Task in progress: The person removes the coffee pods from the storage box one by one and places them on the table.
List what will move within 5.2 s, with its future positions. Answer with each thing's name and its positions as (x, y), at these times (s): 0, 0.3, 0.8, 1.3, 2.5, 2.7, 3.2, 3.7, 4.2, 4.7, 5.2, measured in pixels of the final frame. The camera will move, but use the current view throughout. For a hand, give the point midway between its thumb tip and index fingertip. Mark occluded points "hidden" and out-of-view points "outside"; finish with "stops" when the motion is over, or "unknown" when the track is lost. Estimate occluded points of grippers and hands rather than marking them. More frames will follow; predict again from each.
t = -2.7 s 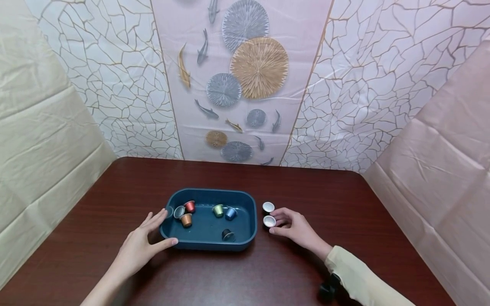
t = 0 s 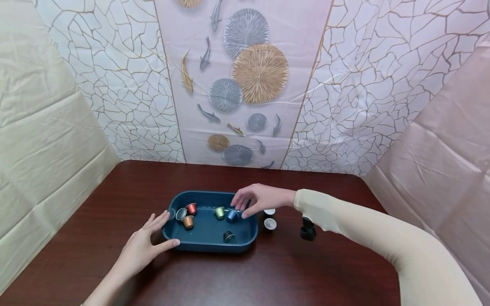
black coffee pod: (229, 237) (229, 237) (229, 237) (229, 237) (229, 232) (229, 229) (232, 221) (238, 221) (244, 219) (249, 218) (253, 215)
right hand: (242, 210) (237, 219) (230, 234) (231, 238) (231, 230) (230, 227) (234, 219) (242, 220) (248, 218) (252, 218) (254, 213)

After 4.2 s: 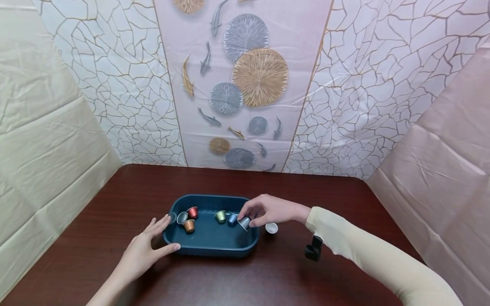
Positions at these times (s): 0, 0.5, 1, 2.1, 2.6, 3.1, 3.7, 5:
black coffee pod: (244, 223) (250, 222) (254, 218) (275, 206) (284, 205) (285, 212) stops
right hand: (249, 222) (253, 222) (255, 216) (277, 206) (286, 204) (288, 213) stops

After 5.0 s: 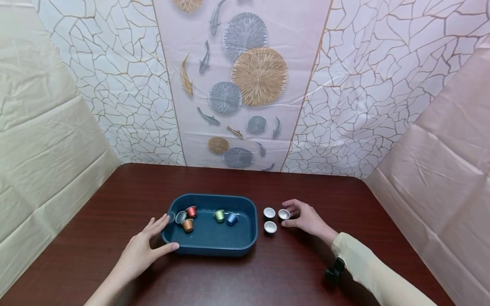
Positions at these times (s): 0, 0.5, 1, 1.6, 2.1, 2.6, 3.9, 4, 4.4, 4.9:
right hand: (287, 213) (287, 204) (277, 196) (260, 193) (247, 194) (235, 204) (235, 222) stops

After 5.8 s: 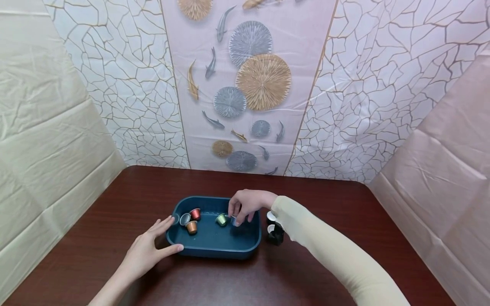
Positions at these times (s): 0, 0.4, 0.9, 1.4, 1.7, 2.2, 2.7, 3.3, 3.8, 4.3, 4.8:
blue coffee pod: (235, 221) (237, 218) (239, 210) (252, 208) (260, 210) (277, 215) (289, 220) (292, 228) (291, 231) stops
right hand: (238, 219) (238, 220) (239, 212) (253, 210) (262, 210) (279, 214) (292, 221) (294, 227) (294, 231) stops

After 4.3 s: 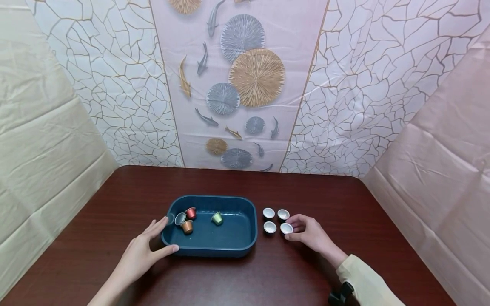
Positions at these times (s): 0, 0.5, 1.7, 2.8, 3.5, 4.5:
right hand: (290, 228) (290, 229) (297, 218) (279, 197) (246, 197) (221, 209)

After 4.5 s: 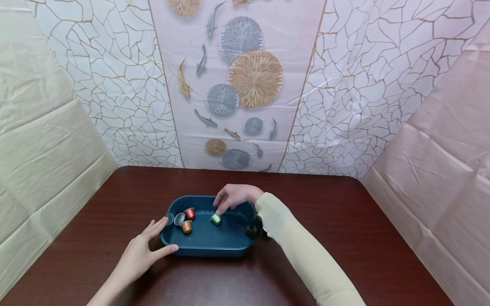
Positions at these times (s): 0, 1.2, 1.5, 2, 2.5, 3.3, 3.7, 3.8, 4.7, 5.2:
green coffee pod: (216, 219) (218, 226) (218, 227) (222, 225) (219, 218) (223, 210) (227, 209) (229, 210) (249, 206) (259, 203)
right hand: (220, 208) (220, 223) (220, 225) (223, 224) (224, 219) (228, 213) (231, 211) (232, 211) (252, 207) (262, 203)

